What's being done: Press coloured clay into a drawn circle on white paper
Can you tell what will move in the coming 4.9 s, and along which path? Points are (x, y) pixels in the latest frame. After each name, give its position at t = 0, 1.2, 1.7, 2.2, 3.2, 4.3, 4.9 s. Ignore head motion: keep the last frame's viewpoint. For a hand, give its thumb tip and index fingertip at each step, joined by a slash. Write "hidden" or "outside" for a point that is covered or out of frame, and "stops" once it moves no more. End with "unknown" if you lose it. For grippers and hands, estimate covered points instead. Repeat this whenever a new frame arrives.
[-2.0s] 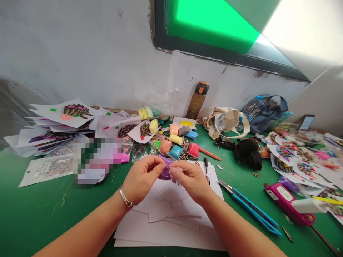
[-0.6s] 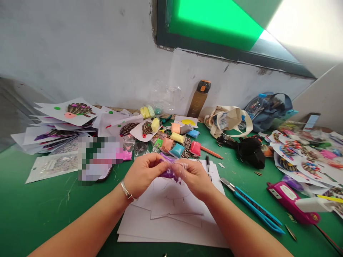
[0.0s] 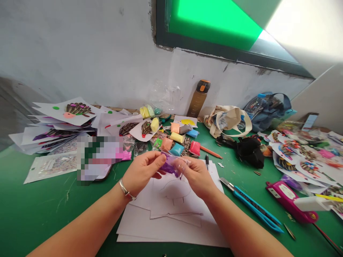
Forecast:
left hand: (167, 156)/(167, 163) (167, 158)/(161, 169) (166, 158)/(159, 170) (164, 154)/(157, 172) (168, 160)/(162, 171) (167, 159)/(160, 174) (164, 156)/(158, 173)
right hand: (177, 161)/(177, 173) (180, 158)/(180, 173) (179, 157)/(175, 174) (178, 158)/(176, 176) (176, 161)/(177, 177) (175, 161)/(174, 178) (174, 163)/(171, 177)

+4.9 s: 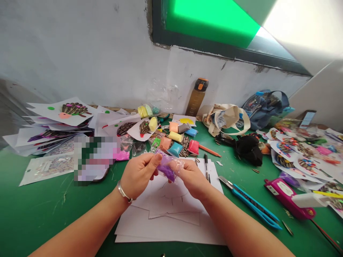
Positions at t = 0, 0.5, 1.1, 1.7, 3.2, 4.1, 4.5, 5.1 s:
crumpled clear bag with purple clay remnants: (168, 165) (166, 164) (171, 171) (172, 170) (176, 171) (178, 170) (178, 170) (170, 162)
small lump of purple clay: (167, 170) (164, 167) (170, 175) (171, 174) (176, 177) (180, 177) (180, 176) (178, 168)
left hand: (162, 155)/(156, 173) (157, 152)/(152, 168) (165, 166)/(158, 179) (164, 163)/(160, 178) (166, 166)/(162, 178) (166, 164)/(163, 175) (166, 165)/(162, 177) (160, 158)/(158, 170)
right hand: (172, 162)/(168, 176) (171, 163)/(165, 174) (169, 167)/(161, 177) (168, 165)/(162, 173) (169, 169)/(170, 174) (173, 171)/(173, 172) (173, 166)/(174, 175) (181, 169)/(170, 164)

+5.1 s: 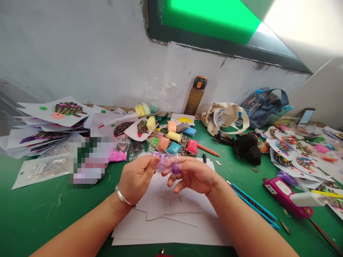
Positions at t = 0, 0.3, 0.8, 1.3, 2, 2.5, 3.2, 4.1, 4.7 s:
crumpled clear bag with purple clay remnants: (168, 163) (169, 166) (171, 170) (166, 165) (166, 162) (153, 155) (159, 174) (192, 147) (192, 147)
small lump of purple clay: (175, 169) (176, 169) (178, 181) (179, 179) (180, 176) (181, 174) hidden hidden hidden
left hand: (157, 160)/(156, 172) (159, 162)/(156, 174) (162, 159)/(160, 174) (157, 156)/(156, 165) (159, 154)/(161, 164) (141, 141)/(142, 154) (154, 150)/(156, 159) (156, 152)/(156, 158) (163, 169)/(166, 160)
right hand: (178, 170)/(167, 166) (175, 159)/(166, 168) (178, 183)/(165, 175) (177, 171)/(164, 166) (174, 160)/(176, 169) (176, 157)/(169, 167) (169, 177)/(172, 184) (177, 157)/(174, 156) (169, 165)/(167, 166)

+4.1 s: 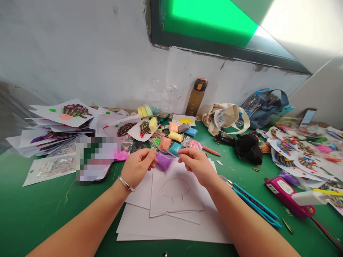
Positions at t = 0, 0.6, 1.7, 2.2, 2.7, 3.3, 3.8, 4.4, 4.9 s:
full packet of purple clay: (163, 162) (163, 162) (161, 173) (161, 175) (168, 162) (169, 163) (169, 161) (166, 168) (169, 162)
packet of bright pink clay: (122, 156) (122, 156) (122, 156) (122, 156) (122, 156) (125, 153) (129, 154) stops
left hand: (158, 151)/(158, 157) (166, 167)/(168, 159) (168, 164)/(167, 169) (169, 166)/(170, 169) (171, 165)/(171, 168) (152, 156)/(150, 148) (172, 164)/(168, 161) (168, 168)/(165, 173) (172, 167)/(165, 175)
right hand: (179, 156)/(176, 155) (171, 164)/(169, 165) (171, 169)/(173, 175) (172, 171)/(170, 179) (169, 168)/(174, 173) (170, 167)/(173, 172) (169, 169)/(173, 174) (168, 172)/(171, 176) (171, 169)/(171, 174)

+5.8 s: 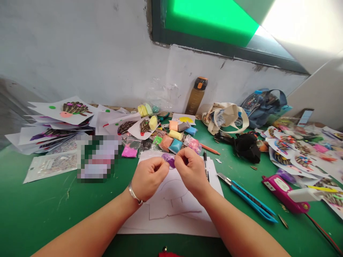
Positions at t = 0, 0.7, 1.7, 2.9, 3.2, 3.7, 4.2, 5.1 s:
full packet of purple clay: (169, 161) (164, 159) (166, 166) (166, 167) (167, 169) (166, 167) stops
left hand: (168, 163)/(163, 177) (168, 156)/(165, 155) (172, 163)/(170, 162) (170, 160)/(167, 165) (171, 161)/(167, 167) (170, 161)/(166, 165) (169, 159)/(166, 161) (169, 155)/(167, 162)
right hand: (178, 157)/(178, 162) (176, 158)/(178, 162) (173, 164)/(177, 173) (172, 167)/(179, 174) (176, 172)/(177, 174) (175, 173)/(174, 175) (173, 171)/(175, 173) (171, 167)/(174, 172)

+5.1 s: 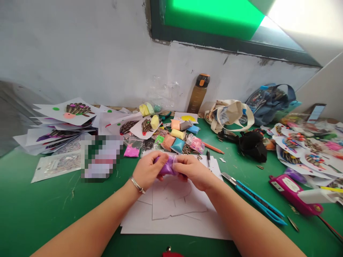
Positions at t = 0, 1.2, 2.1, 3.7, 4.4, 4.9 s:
full packet of purple clay: (167, 165) (170, 149) hidden hidden hidden hidden
left hand: (171, 154)/(169, 161) (152, 141)/(153, 140) (157, 141)/(174, 135) (161, 138)/(176, 132) (160, 141)/(169, 133) (161, 140)/(175, 135)
right hand: (173, 167)/(176, 172) (176, 149)/(181, 160) (151, 166)/(159, 136) (145, 189)/(149, 145) (147, 189)/(147, 147) (150, 186)/(153, 143)

